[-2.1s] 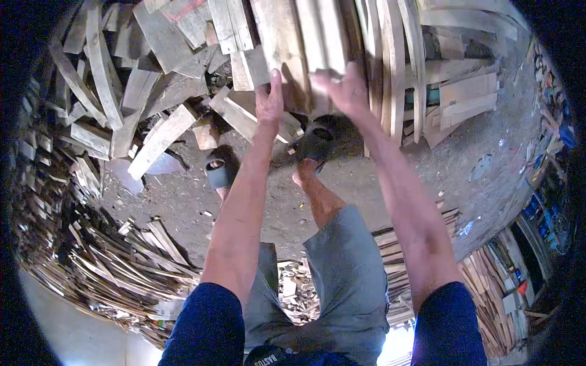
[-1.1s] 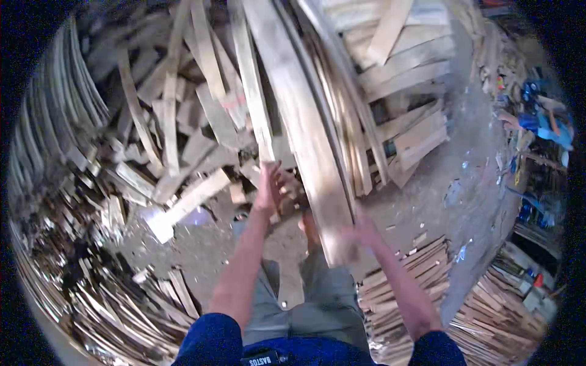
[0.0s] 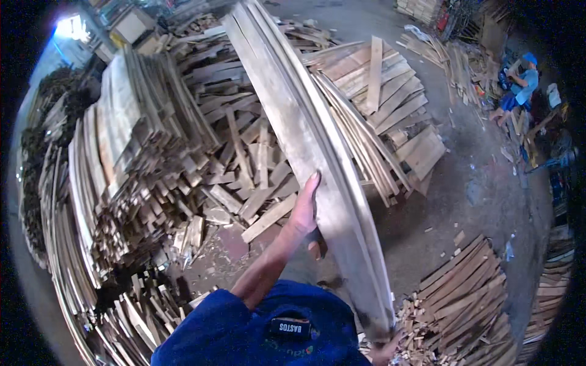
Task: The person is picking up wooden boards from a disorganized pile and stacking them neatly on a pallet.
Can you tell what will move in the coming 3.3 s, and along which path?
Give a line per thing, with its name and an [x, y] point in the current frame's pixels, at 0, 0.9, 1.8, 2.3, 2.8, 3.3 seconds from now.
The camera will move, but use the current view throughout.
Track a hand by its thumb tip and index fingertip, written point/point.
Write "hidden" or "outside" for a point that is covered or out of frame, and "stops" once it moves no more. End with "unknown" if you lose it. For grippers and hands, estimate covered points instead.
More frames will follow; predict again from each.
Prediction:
bundle of wide wooden boards: [313, 157] [152, 306] [116, 248] [103, 182] [106, 153] [111, 148]
left hand: [316, 174]/[331, 173] [125, 314]/[139, 295] [99, 245]/[107, 237] [95, 172]/[103, 169] [102, 129]/[109, 127] [105, 150]/[105, 146]
right hand: [377, 345]/[389, 337] [341, 338]/[334, 322] [221, 317]/[226, 307] [163, 271]/[168, 265] [120, 203]/[129, 203] [130, 189]/[139, 188]

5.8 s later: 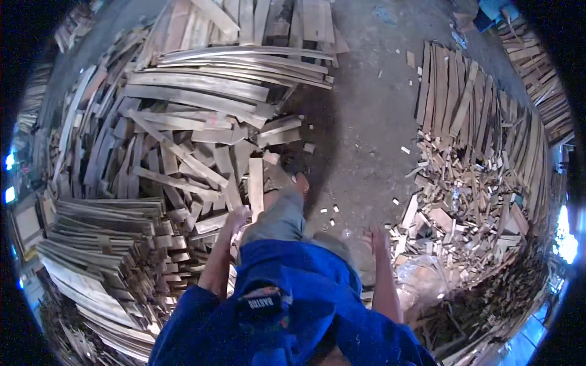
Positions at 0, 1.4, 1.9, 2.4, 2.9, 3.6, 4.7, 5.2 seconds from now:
bundle of long pale wooden boards: hidden [293, 63] [289, 66] [263, 103] [270, 123] [276, 132] [282, 120] [260, 123]
narrow pale wooden slat: hidden [292, 74] [292, 74] [272, 72] [272, 72] [267, 102] stops
left hand: [252, 217]/[251, 214] [330, 86]/[323, 94] [319, 70]/[316, 77] [305, 121]/[316, 109] [311, 135]/[322, 122] [318, 139]/[324, 135] [313, 131]/[324, 131] [260, 130]/[279, 125]
right hand: [374, 227]/[369, 227] [328, 64]/[322, 51] [336, 70]/[329, 56] [325, 80]/[320, 65] [334, 78]/[334, 85] [325, 86]/[324, 71] [315, 61]/[320, 63] [325, 78]/[322, 94]

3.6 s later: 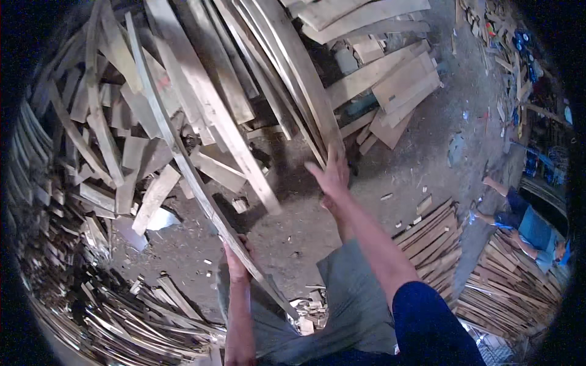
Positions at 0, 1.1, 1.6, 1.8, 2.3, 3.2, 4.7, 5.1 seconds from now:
bundle of long pale wooden boards: [188, 174] [197, 186] [139, 212] [143, 259] [325, 299] [328, 339] outside hidden
left hand: [228, 240]/[241, 235] [221, 258]/[239, 254] [133, 230]/[169, 238] [125, 266]/[164, 262] [327, 339]/[318, 318] [325, 337]/[324, 323] unknown
right hand: [312, 164]/[334, 143] [332, 218]/[335, 208] outside/[252, 351] [298, 354]/[290, 349] [352, 338]/[344, 329] outside outside outside/[122, 359]

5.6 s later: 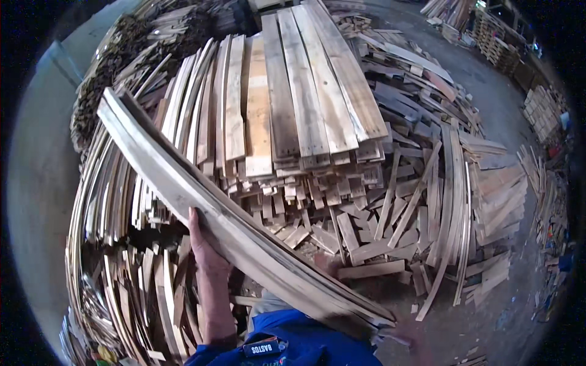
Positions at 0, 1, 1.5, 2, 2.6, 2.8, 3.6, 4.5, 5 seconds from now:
bundle of long pale wooden boards: [224, 229] [288, 111] [287, 123] [285, 107] [291, 84] [298, 84] [300, 87] [301, 94] [275, 57]
left hand: [190, 213]/[206, 199] [269, 51]/[275, 62] [277, 58]/[278, 54] [279, 67]/[276, 62] [279, 64]/[267, 65] [263, 82]/[261, 84] [279, 100]/[284, 108] [275, 106]/[276, 104] [247, 78]/[251, 77]
right hand: [384, 321]/[388, 306] [293, 175]/[306, 181] [270, 190]/[282, 191] [279, 154]/[281, 164] [267, 131]/[288, 113] [275, 133]/[300, 111] [285, 126]/[304, 111] [280, 134]/[295, 116] [308, 165]/[317, 167]

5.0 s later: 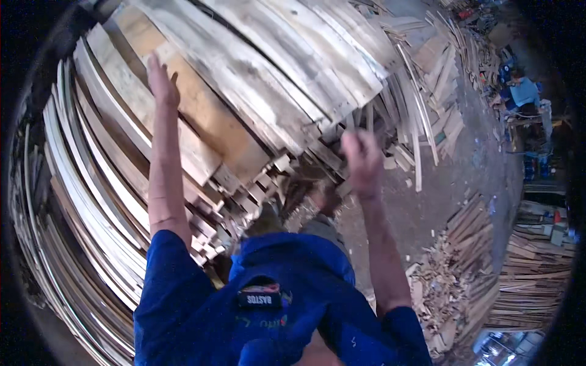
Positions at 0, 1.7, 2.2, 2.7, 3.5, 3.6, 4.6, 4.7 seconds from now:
narrow pale wooden slat: [412, 128] [412, 128] [412, 128] [412, 128] [423, 144] [420, 142] [478, 200] [475, 211]
left hand: [154, 56]/[151, 56] [332, 217]/[327, 208] [365, 218]/[357, 212] [422, 198]/[414, 193] [432, 206]/[426, 201] [431, 208]/[425, 202] [430, 239]/[424, 238] [412, 286]/[408, 286]
right hand: [343, 135]/[347, 132] [397, 283]/[395, 283] [387, 282]/[383, 285] [430, 243]/[427, 243] [418, 183]/[417, 183] [416, 184]/[413, 186] [483, 218]/[480, 219] [484, 227]/[483, 226]

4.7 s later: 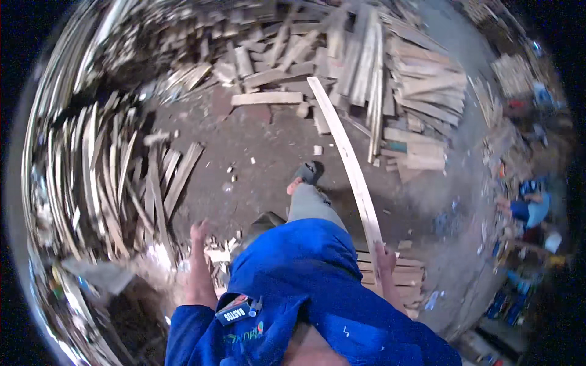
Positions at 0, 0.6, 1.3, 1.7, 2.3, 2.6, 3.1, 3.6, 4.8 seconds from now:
narrow pale wooden slat: [353, 169] [213, 160] [182, 182] [130, 134] [77, 32] hidden hidden hidden hidden
left hand: [205, 221]/[205, 223] [181, 246]/[195, 235] [161, 188]/[173, 176] [179, 210]/[183, 213] [126, 192]/[132, 196] [87, 227]/[90, 227] [148, 210]/[151, 212] [124, 177]/[124, 175] [227, 76]/[226, 80]
right hand: [377, 240]/[379, 246] [329, 188]/[337, 193] [322, 172]/[332, 169] [214, 134]/[231, 138] [75, 49]/[80, 60] [102, 49]/[106, 48] [254, 126]/[260, 125] [210, 140]/[216, 149] [340, 113]/[339, 117]

